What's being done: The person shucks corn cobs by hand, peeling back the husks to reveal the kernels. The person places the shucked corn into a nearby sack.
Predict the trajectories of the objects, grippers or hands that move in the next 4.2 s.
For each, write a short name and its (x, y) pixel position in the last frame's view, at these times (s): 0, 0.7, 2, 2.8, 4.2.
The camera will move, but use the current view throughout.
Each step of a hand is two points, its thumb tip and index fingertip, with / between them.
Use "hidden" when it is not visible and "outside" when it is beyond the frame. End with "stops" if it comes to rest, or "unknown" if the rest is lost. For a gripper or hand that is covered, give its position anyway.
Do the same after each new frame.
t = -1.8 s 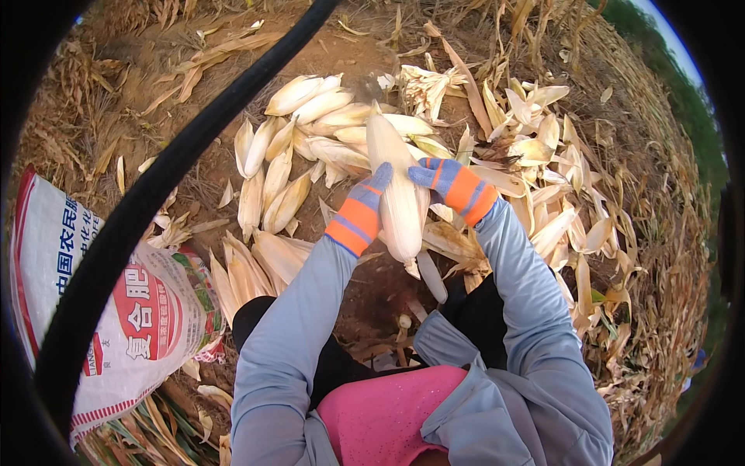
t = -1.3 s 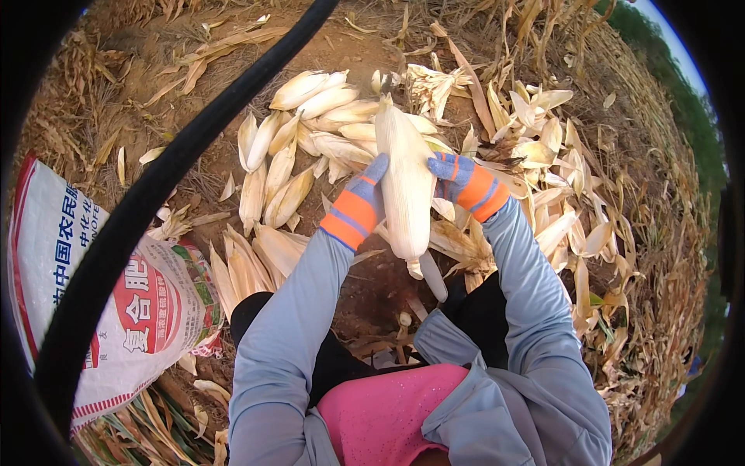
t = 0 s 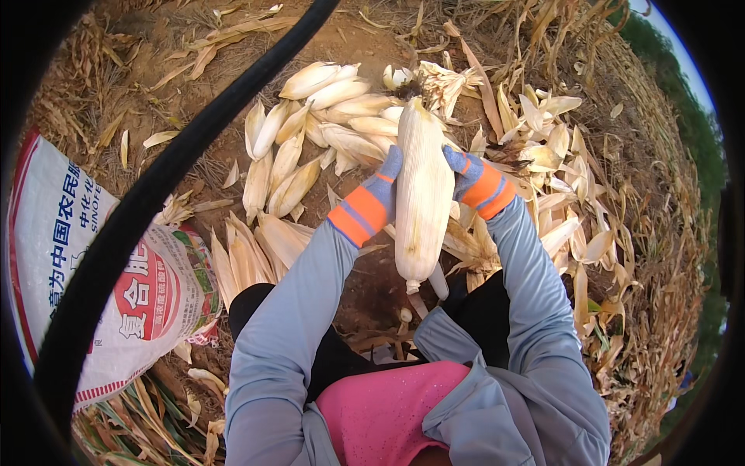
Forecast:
yellow corn cob: (421, 192) (412, 190) (398, 179) (373, 186) (427, 151)
broad tan corn husk: hidden hidden (421, 190) (486, 192) (435, 239)
left hand: (401, 158)/(421, 160) (378, 140)/(422, 154) (361, 128)/(424, 135) (323, 154)/(355, 153) (394, 157)/(374, 145)
right hand: (453, 150)/(418, 143) (458, 147)/(419, 142) (475, 155)/(426, 148) (540, 159)/(516, 141) (412, 188)/(407, 182)

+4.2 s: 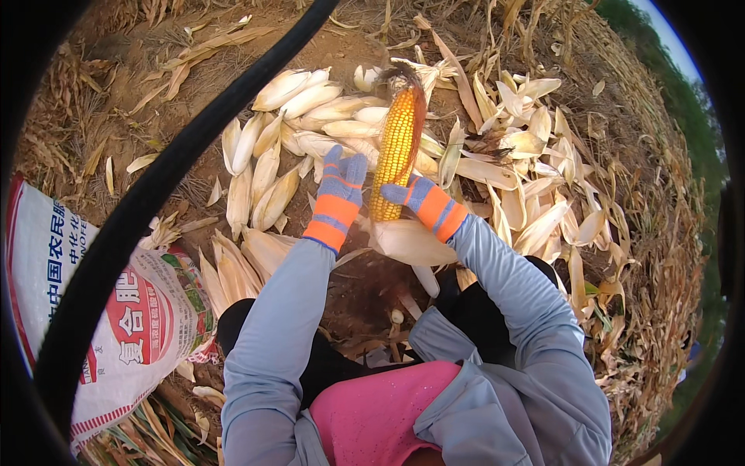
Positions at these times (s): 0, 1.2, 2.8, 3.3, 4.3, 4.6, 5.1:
yellow corn cob: (397, 151) (420, 175) (401, 183) (348, 167) (279, 129) (258, 168) (229, 166)
broad tan corn husk: (413, 241) (409, 294) (372, 295) (373, 286) (383, 242) (378, 204) (392, 168)
left hand: (363, 162)/(343, 151) (414, 231)/(403, 190) (392, 235)/(375, 188) (351, 208)/(342, 185) (325, 170)/(313, 139) (320, 179)/(295, 136) (272, 158)/(257, 126)
right hand: (384, 192)/(379, 186) (451, 105)/(440, 119) (421, 147)/(405, 150) (480, 140)/(483, 134) (384, 236)/(385, 229) (407, 199)/(412, 185) (440, 169)/(439, 150)

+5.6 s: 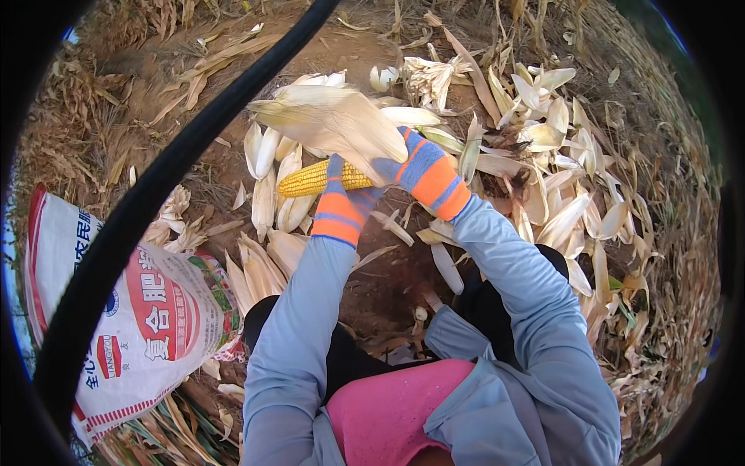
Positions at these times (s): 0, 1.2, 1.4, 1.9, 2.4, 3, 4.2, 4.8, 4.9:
yellow corn cob: (326, 177) (339, 151) (331, 156) (346, 182) (327, 84) hidden hidden hidden hidden
broad tan corn husk: (332, 121) (463, 59) (552, 118) hidden hidden hidden hidden hidden hidden
left hand: (339, 154)/(359, 150) (317, 140)/(347, 145) (310, 146)/(345, 152) (309, 136)/(322, 138) (346, 174)/(342, 159) (399, 205)/(382, 185) (390, 180)/(396, 181) (301, 186)/(286, 179) (301, 184)/(284, 175)
right hand: (377, 166)/(384, 136) (478, 107)/(478, 109) (555, 111)/(580, 102) (385, 216)/(376, 227) (377, 131)/(370, 122) unknown

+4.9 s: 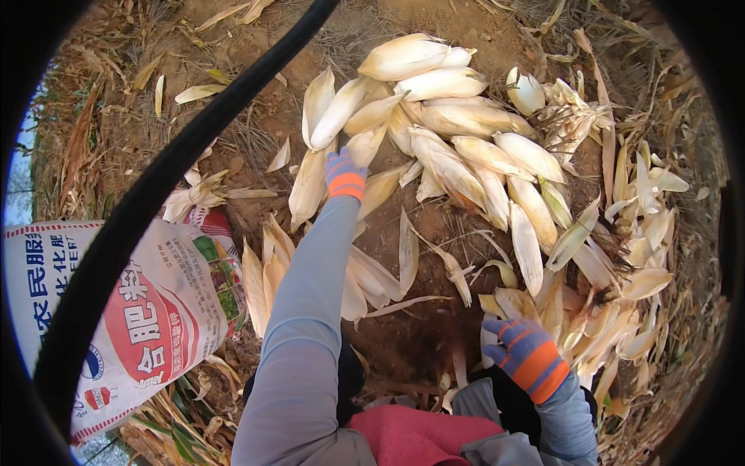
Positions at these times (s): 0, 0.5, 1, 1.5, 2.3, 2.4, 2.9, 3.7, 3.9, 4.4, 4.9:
corn ear in pale husk: (364, 147) (364, 136) (451, 156) (572, 373) (590, 352) (602, 332) (613, 292) (673, 262) (664, 281) (573, 276) (552, 283)
yellowish husk leaf: hidden hidden hidden hidden hidden hidden (502, 284) (530, 322) (497, 364) hidden hidden
left hand: (365, 171)/(347, 151) (367, 160)/(346, 133) (425, 120)/(407, 75) (542, 365)/(574, 293) (515, 325)/(539, 276) (513, 290)/(509, 232) (510, 276)/(511, 240) (526, 346)/(517, 315) (532, 361)/(543, 309) (550, 247)/(569, 253) (542, 241)/(560, 246)
right hand: (491, 351)/(489, 325) (484, 356)/(486, 329) (491, 335)/(488, 319) (560, 289)/(529, 285) (605, 361)/(580, 286) (602, 346)/(577, 283) (623, 303)/(585, 252) (689, 269)/(671, 235) (682, 286)/(653, 239) (580, 325)/(575, 272) (577, 305)/(575, 288)

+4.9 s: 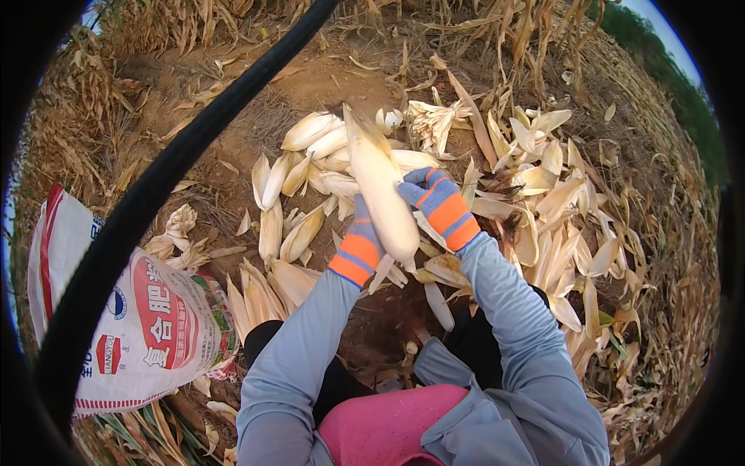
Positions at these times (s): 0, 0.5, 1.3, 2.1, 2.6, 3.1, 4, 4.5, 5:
corn ear in pale husk: (382, 186) (387, 195) (362, 217) (344, 196) (342, 204) (353, 209) (385, 190) (413, 210) (434, 237)
corn husk with stem: hidden hidden (432, 170) (444, 120) (381, 138) (424, 111) (477, 86) (489, 88) (545, 107)
left hand: (381, 179)/(400, 179) (347, 191)/(391, 184) (340, 194)/(364, 191) (314, 188)/(334, 181) (308, 184)/(335, 179) (319, 197)/(346, 191) (344, 187)/(361, 202) (406, 241)/(388, 205) (458, 215)/(462, 205)
right hand: (402, 188)/(407, 186) (404, 195)/(412, 191) (460, 167)/(461, 169) (423, 168)/(415, 167) (397, 190)/(388, 203) (418, 161)/(402, 169) (459, 135)/(452, 144) (468, 134)/(463, 142) (497, 132)/(496, 150)

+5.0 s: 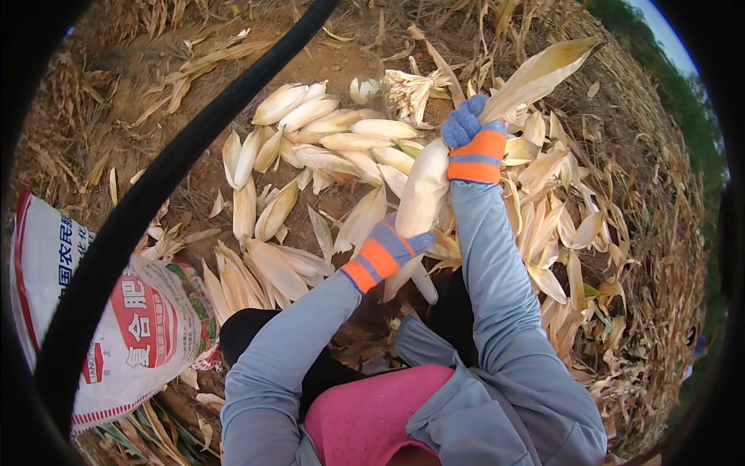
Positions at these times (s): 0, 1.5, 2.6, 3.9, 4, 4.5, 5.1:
corn ear in pale husk: (419, 207) (369, 210) (374, 164) (285, 178) (269, 171) (284, 177) (328, 198)
corn husk with stem: (538, 77) (583, 122) hidden hidden hidden hidden hidden
white husk leaf: hidden hidden hidden (424, 144) (368, 229) (308, 239) (253, 250)
left hand: (443, 184)/(447, 174) (379, 226)/(383, 217) (344, 177)/(350, 180) (251, 163)/(279, 151) (226, 161)/(262, 145) (248, 159)/(278, 148) (292, 177)/(339, 171)
right hand: (486, 100)/(485, 118) (601, 144)/(579, 106) (379, 181)/(371, 181) (439, 145)/(441, 154) (372, 214)/(386, 217) (322, 224)/(320, 216) (340, 193)/(344, 188)

